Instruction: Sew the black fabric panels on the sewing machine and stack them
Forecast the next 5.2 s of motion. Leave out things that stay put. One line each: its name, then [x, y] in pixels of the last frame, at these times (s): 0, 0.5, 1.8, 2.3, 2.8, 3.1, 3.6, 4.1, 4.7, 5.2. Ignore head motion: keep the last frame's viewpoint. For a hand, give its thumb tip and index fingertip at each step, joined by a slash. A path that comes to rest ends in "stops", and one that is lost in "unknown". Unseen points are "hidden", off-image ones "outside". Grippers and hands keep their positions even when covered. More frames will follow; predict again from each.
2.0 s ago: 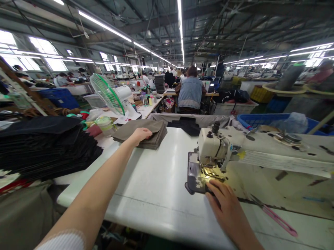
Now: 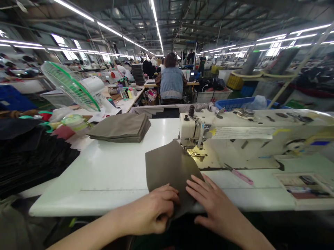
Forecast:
black and olive fabric panel: [171, 172] [172, 167] [173, 172] [173, 175] [175, 174] [174, 175] [168, 164] [168, 162] [168, 155] [165, 142]
left hand: [165, 223]/[169, 228] [159, 156]/[158, 162] [157, 161]/[155, 165] [154, 164]/[154, 167] [170, 174]/[172, 161] [175, 178]/[174, 162] [183, 173]/[186, 157] [183, 171]/[186, 155] [182, 181]/[190, 173] [180, 158]/[186, 154]
right hand: [197, 213]/[184, 192] [189, 166]/[190, 166] [192, 169]/[189, 168] [192, 170]/[189, 169] [186, 176]/[179, 168] [193, 180]/[188, 171] [189, 170]/[185, 163] [189, 168]/[184, 161] [192, 177]/[187, 172] [188, 161]/[186, 158]

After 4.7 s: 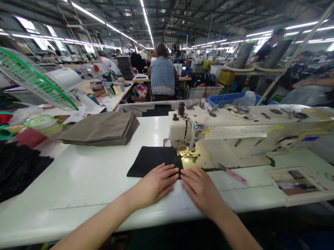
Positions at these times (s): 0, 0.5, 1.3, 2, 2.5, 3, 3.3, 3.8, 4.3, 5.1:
black and olive fabric panel: [156, 162] [153, 145] [152, 143] [150, 158] [154, 176] [157, 172] [157, 171] [154, 170] [155, 157] [152, 143]
left hand: [173, 188]/[182, 178] [171, 162]/[177, 156] [169, 157]/[170, 146] [133, 152]/[131, 137] [167, 179]/[170, 172] [175, 173]/[179, 159] unknown
right hand: [184, 183]/[178, 177] [180, 164]/[177, 160] [184, 175]/[181, 168] [188, 176]/[184, 171] [176, 179]/[173, 170] [181, 173]/[176, 166] [181, 173]/[176, 166] [183, 182]/[178, 175] [182, 176]/[178, 173] [183, 170]/[180, 164]

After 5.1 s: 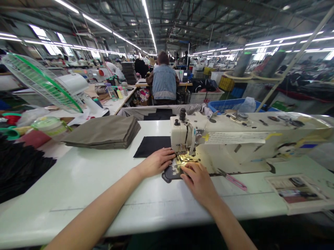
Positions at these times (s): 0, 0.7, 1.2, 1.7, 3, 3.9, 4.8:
black and olive fabric panel: [154, 147] [154, 149] [152, 155] [153, 157] [154, 148] [152, 147] hidden
black and olive fabric panel: [102, 130] [102, 130] [102, 130] [102, 130] [102, 130] [102, 130] [91, 133]
left hand: [172, 162]/[178, 158] [171, 164]/[177, 158] [173, 178]/[178, 168] [172, 176]/[175, 162] [174, 167]/[178, 157] [173, 167]/[177, 155] [121, 138]/[125, 138]
right hand: [183, 174]/[181, 168] [187, 180]/[183, 173] [189, 181]/[184, 175] [189, 181]/[185, 175] [189, 180]/[185, 174] [189, 180]/[184, 175] [187, 187]/[184, 178]

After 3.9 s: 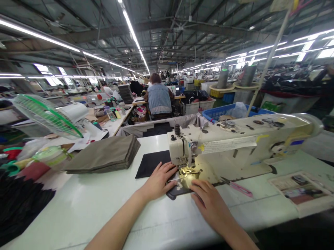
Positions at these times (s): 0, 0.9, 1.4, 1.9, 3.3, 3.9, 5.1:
black and olive fabric panel: [103, 152] [96, 158] [95, 156] [155, 199] [164, 200] [166, 200] [163, 203]
left hand: [177, 182]/[180, 169] [123, 158]/[127, 158] [112, 149]/[112, 150] unknown
right hand: [195, 194]/[189, 188] [194, 201]/[190, 192] [194, 200]/[190, 192] outside/[168, 221] [185, 194]/[180, 190] [185, 193]/[180, 189] [175, 198]/[163, 191]

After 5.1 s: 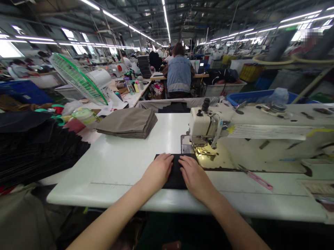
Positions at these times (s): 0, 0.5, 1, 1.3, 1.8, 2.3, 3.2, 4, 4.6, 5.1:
black and olive fabric panel: [176, 171] [174, 169] [174, 162] [173, 161] [175, 160] [173, 144] [171, 137] [173, 148] [173, 166] [175, 162]
left hand: [170, 166]/[176, 159] [193, 177]/[195, 159] [193, 171]/[197, 155] [193, 170]/[196, 153] [191, 189]/[201, 182] [189, 166]/[196, 160] [188, 154]/[192, 147] [159, 146]/[163, 131] [184, 172]/[187, 159] [192, 167]/[197, 154]
right hand: [186, 170]/[176, 161] [199, 175]/[194, 165] [198, 169]/[193, 160] [197, 168]/[193, 159] [205, 190]/[198, 179] [198, 163]/[194, 159] [200, 170]/[197, 160] [204, 170]/[201, 165] [196, 172]/[190, 162] [200, 168]/[194, 160]

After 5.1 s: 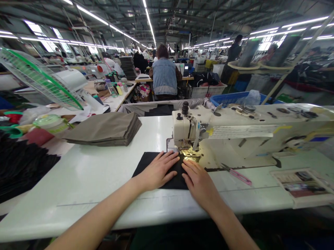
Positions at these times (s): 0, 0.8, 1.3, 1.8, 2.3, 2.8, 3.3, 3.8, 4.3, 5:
black and olive fabric panel: [159, 170] [159, 168] [158, 149] [155, 144] [155, 144] [158, 122] hidden hidden hidden hidden
black and olive fabric panel: [104, 126] [104, 126] [104, 126] [104, 126] [104, 126] [104, 126] [88, 131] [78, 135] [80, 133] [79, 132]
left hand: [177, 173]/[182, 159] [177, 198]/[188, 186] [175, 170]/[182, 162] [174, 161]/[181, 154] [174, 161]/[179, 153] [164, 160]/[165, 145] [125, 135]/[121, 124] [112, 134]/[110, 132] [111, 134]/[109, 133] [105, 130]/[104, 132]
right hand: [185, 173]/[179, 165] [190, 193]/[183, 182] [184, 167]/[181, 162] [185, 171]/[183, 163] [188, 175]/[185, 166] [188, 179]/[187, 170] [186, 183]/[187, 171] stops

